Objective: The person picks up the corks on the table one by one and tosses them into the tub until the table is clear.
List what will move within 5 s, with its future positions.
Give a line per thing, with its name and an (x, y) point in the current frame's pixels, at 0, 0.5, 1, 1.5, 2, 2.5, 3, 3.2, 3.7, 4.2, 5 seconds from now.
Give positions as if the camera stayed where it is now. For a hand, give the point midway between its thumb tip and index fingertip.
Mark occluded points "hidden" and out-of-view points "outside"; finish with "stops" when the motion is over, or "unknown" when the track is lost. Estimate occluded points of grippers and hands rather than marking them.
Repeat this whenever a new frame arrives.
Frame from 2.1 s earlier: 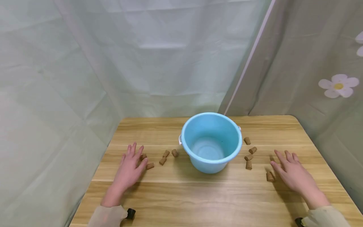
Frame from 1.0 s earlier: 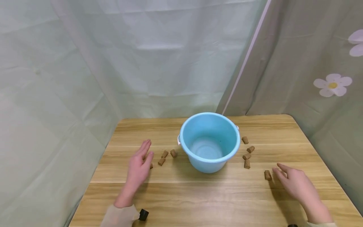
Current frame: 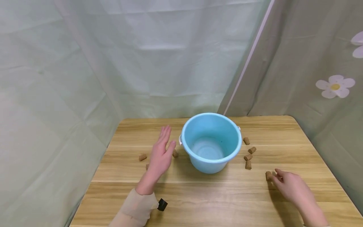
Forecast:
brown cork: (269, 176) (269, 176) (269, 176) (269, 176) (269, 176) (269, 175) (269, 174) (270, 172) (272, 172) (273, 164) (263, 147)
left hand: (166, 133) (175, 126) (177, 125) stops
right hand: (267, 171) (266, 171) (264, 172) (263, 177) (263, 177) (263, 174) (264, 172) (264, 171) (264, 171) (267, 163) (259, 148)

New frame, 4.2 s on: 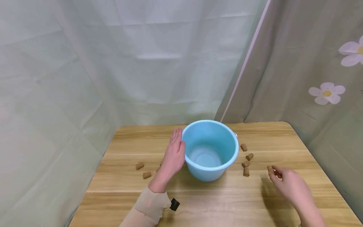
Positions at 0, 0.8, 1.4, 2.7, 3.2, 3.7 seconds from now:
brown cork: (271, 170) (260, 153) (259, 147) (248, 141) (242, 139) (231, 136)
right hand: (265, 168) (257, 153) (255, 148) (244, 143) (239, 142) (227, 139)

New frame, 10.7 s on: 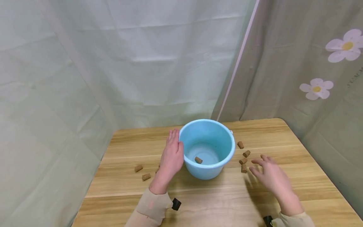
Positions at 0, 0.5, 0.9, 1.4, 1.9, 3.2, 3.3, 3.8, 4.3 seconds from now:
right hand: (245, 166) (243, 168) (242, 169) (240, 169) (239, 171) (240, 174) (239, 174) (241, 174) (243, 174)

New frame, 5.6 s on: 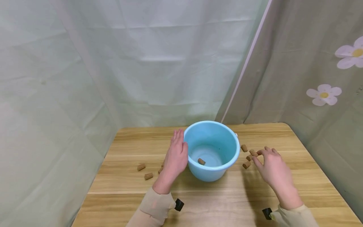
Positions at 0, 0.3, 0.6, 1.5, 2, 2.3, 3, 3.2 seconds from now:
brown cork: (254, 153) (254, 145) (252, 144) (247, 139) (241, 137) (237, 137) (230, 140) (228, 140)
right hand: (250, 157) (251, 149) (249, 148) (243, 143) (238, 141) (234, 141) (227, 144) (225, 144)

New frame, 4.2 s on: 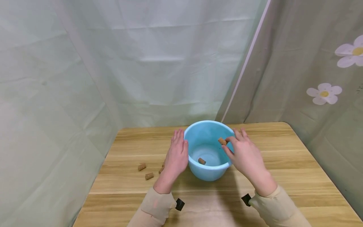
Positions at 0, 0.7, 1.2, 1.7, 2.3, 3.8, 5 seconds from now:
brown cork: (222, 141) (220, 161) hidden hidden hidden hidden hidden
right hand: (219, 145) (217, 144) (222, 144) (231, 141) (242, 143) (250, 152) (247, 158)

